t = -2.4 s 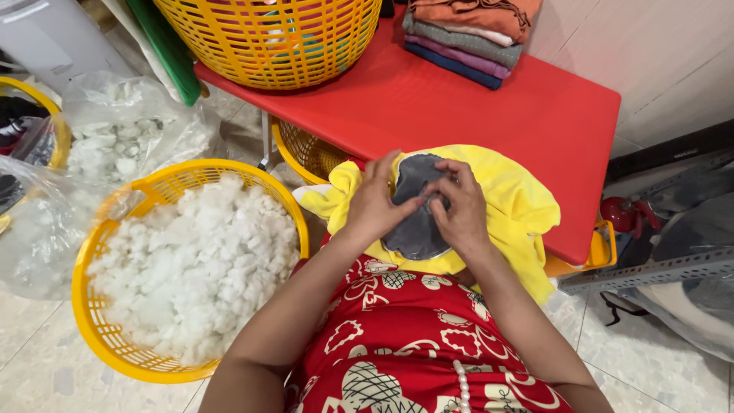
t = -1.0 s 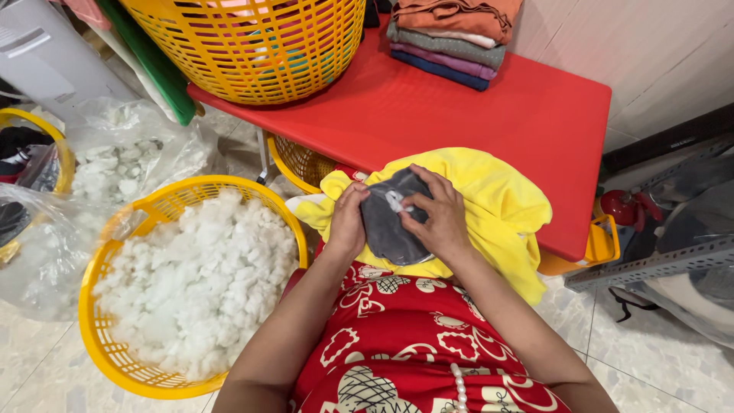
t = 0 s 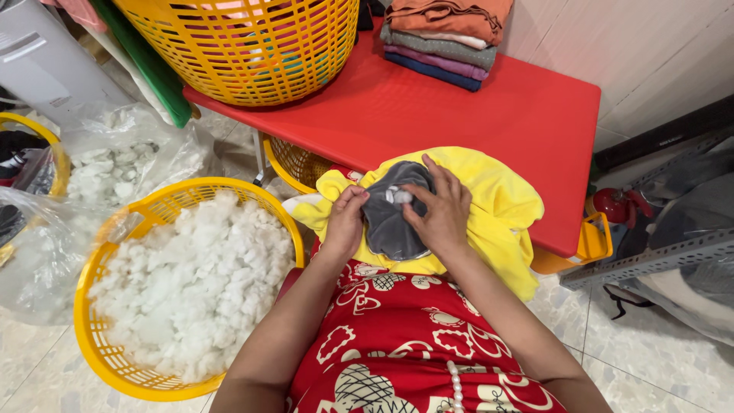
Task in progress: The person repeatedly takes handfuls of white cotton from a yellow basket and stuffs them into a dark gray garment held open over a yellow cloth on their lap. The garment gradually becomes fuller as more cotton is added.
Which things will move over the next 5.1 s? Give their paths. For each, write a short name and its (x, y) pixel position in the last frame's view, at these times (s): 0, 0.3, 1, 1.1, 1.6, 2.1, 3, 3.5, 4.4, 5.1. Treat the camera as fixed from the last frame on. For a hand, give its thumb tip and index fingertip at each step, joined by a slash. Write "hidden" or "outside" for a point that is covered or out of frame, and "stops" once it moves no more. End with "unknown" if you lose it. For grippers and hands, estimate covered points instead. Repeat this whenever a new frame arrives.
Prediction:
white cotton tuft: (398, 196) (408, 189) (399, 198) (404, 196) (393, 214) (400, 194) (397, 200) (360, 176) (372, 200) (399, 196)
left hand: (365, 194)/(365, 196) (380, 191)/(379, 188) (373, 190)/(373, 192) (376, 189)/(376, 191) (376, 190)/(377, 189) (398, 204)/(384, 196) (394, 206)/(387, 202) (364, 181)/(357, 179) (382, 198)/(379, 197) (405, 208)/(393, 193)
right hand: (405, 209)/(404, 188) (417, 203)/(414, 174) (413, 207)/(407, 191) (412, 206)/(410, 184) (407, 221)/(401, 220) (415, 210)/(414, 198) (405, 209)/(407, 195) (407, 210)/(412, 191) (399, 214)/(399, 201) (410, 216)/(414, 184)

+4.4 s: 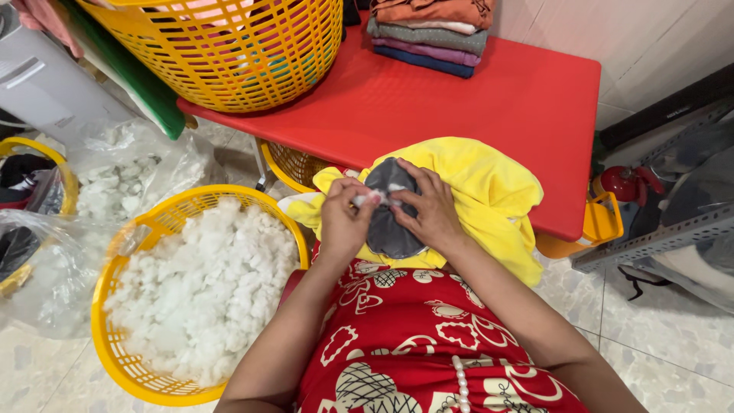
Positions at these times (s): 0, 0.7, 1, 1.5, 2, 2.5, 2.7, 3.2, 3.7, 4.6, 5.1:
yellow plush garment with dark gray patch: (393, 229) (403, 230) (402, 232) (398, 234) (400, 232) (400, 231) (398, 233) (392, 236) (392, 233) (407, 226) (412, 220)
white cotton tuft: (366, 200) (392, 194) (387, 200) (381, 202) (392, 201) (387, 201) (376, 200) (373, 204) (364, 192) (189, 241) hidden
left hand: (375, 197)/(372, 196) (399, 206)/(386, 192) (392, 203)/(385, 198) (384, 203)/(379, 199) (384, 212)/(376, 199) (390, 206)/(382, 196) (394, 211)/(383, 194) (383, 205)/(382, 199) (360, 193)/(358, 188) (189, 242)/(195, 233) (290, 259)/(272, 238)
right hand: (394, 212)/(393, 199) (404, 214)/(405, 181) (402, 215)/(393, 189) (399, 217)/(393, 189) (414, 204)/(413, 195) (411, 206)/(409, 197) (406, 213)/(407, 184) (391, 214)/(395, 195) (398, 212)/(404, 200) (413, 206)/(413, 196) (416, 202)/(416, 193)

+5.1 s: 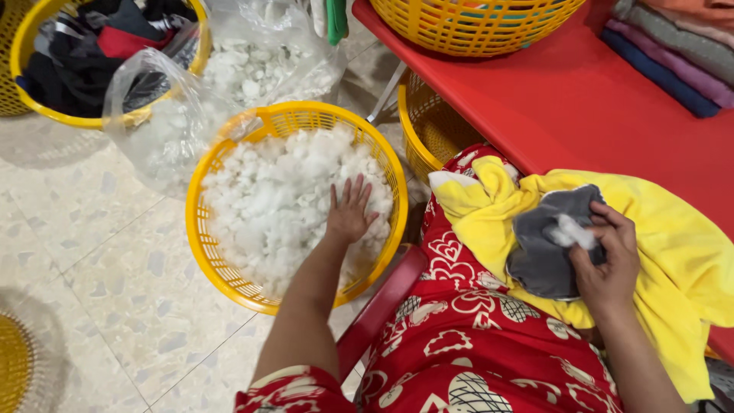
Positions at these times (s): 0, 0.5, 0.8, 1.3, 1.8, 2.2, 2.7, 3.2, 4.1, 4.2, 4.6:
yellow plush garment with dark gray patch: (556, 259) (558, 255) (565, 259) (579, 267) (564, 270) (551, 264) (554, 268) (555, 276) (551, 265) (550, 269) (547, 262)
white cotton tuft: (571, 233) (571, 233) (571, 233) (571, 233) (586, 240) (518, 186) (545, 221) (546, 217) (491, 200) (495, 206) (504, 226)
left hand: (375, 215)/(366, 186) (370, 213)/(366, 185) (396, 201)/(388, 160) (569, 235)/(579, 194) (576, 241)/(583, 235) (519, 177)/(524, 174) (560, 232)/(564, 218) (561, 215)/(553, 208) (515, 204)/(516, 201) (517, 214)/(519, 207) (520, 249)/(520, 211)
right hand: (573, 243)/(580, 235) (571, 240)/(583, 228) (569, 247)/(598, 211) (581, 252)/(613, 220) (548, 241)/(554, 221) (553, 247)/(571, 214) (558, 238)/(561, 220) (536, 250)/(581, 206) (552, 247)/(573, 215) (542, 251)/(554, 222) (577, 222)/(573, 212)

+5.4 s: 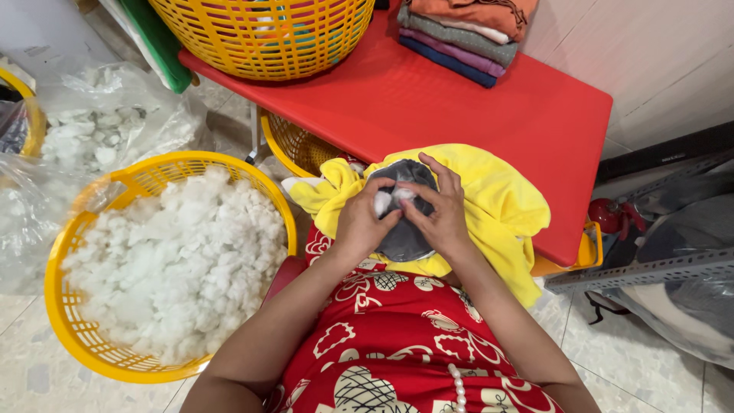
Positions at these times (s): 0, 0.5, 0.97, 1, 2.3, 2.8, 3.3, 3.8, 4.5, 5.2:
yellow plush garment with dark gray patch: (408, 233) (408, 231) (408, 231) (408, 231) (397, 221) (397, 218) (393, 225) (399, 225) (395, 225) (392, 229)
white cotton tuft: (387, 201) (409, 198) (397, 189) (396, 188) hidden hidden hidden hidden hidden hidden
left hand: (400, 214)/(391, 185) (401, 214)/(401, 197) (407, 199)/(399, 177) (408, 199)/(402, 177) (275, 256)/(253, 231) (271, 254)/(255, 232) (292, 180)/(277, 155) (397, 204)/(391, 182) (384, 196)/(379, 195) (384, 210)/(373, 194)
right hand: (405, 206)/(401, 186) (431, 193)/(428, 182) (424, 188)/(421, 178) (421, 190)/(418, 179) (397, 208)/(391, 183) (398, 208)/(394, 176) (399, 212)/(405, 175) (401, 210)/(406, 173) (399, 213)/(400, 181) (397, 214)/(395, 183)

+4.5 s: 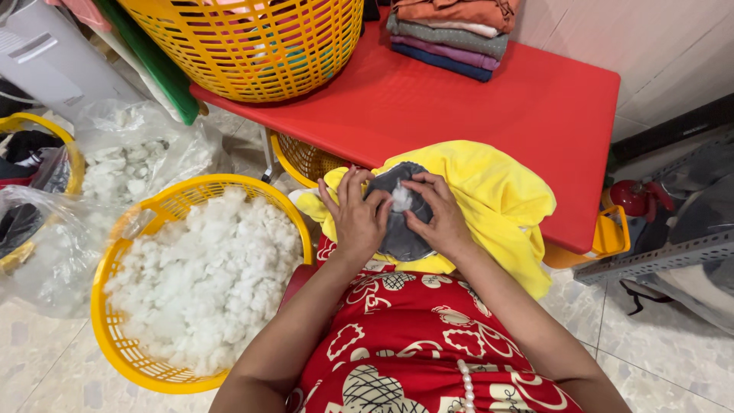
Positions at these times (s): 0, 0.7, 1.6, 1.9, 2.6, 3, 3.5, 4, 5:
yellow plush garment with dark gray patch: (403, 228) (400, 232) (417, 225) (418, 229) (405, 228) (409, 230) (413, 230) (418, 222) (405, 227)
white cotton tuft: (400, 198) (394, 200) (409, 202) (412, 205) (344, 182) (380, 200) (400, 199) (264, 211) hidden
left hand: (390, 201)/(386, 200) (393, 215)/(381, 200) (408, 215)/(400, 200) (404, 215)/(398, 205) (348, 184)/(344, 176) (397, 210)/(394, 190) (408, 201)/(403, 199) (262, 207)/(264, 202) (328, 197)/(325, 178)
right hand: (406, 216)/(405, 185) (404, 217)/(399, 188) (415, 210)/(414, 193) (417, 212)/(420, 198) (413, 214)/(416, 183) (416, 214)/(419, 184) (413, 212)/(414, 198) (424, 205)/(423, 194) (413, 211)/(413, 188)

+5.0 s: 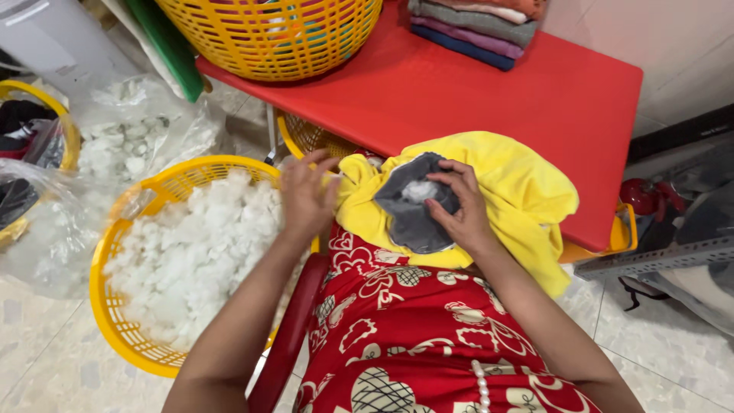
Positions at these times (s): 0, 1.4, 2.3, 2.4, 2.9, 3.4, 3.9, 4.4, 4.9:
white cotton tuft: (420, 190) (422, 190) (413, 191) (411, 192) (420, 188) (397, 190) (413, 191) (397, 190) (382, 185)
left hand: (337, 183)/(335, 163) (419, 193)/(417, 187) (424, 195)/(412, 182) (426, 198)/(415, 183) (435, 192)/(428, 182) (409, 184)/(409, 184) (423, 193)/(420, 183) (403, 201)/(401, 174) (388, 189)/(394, 175)

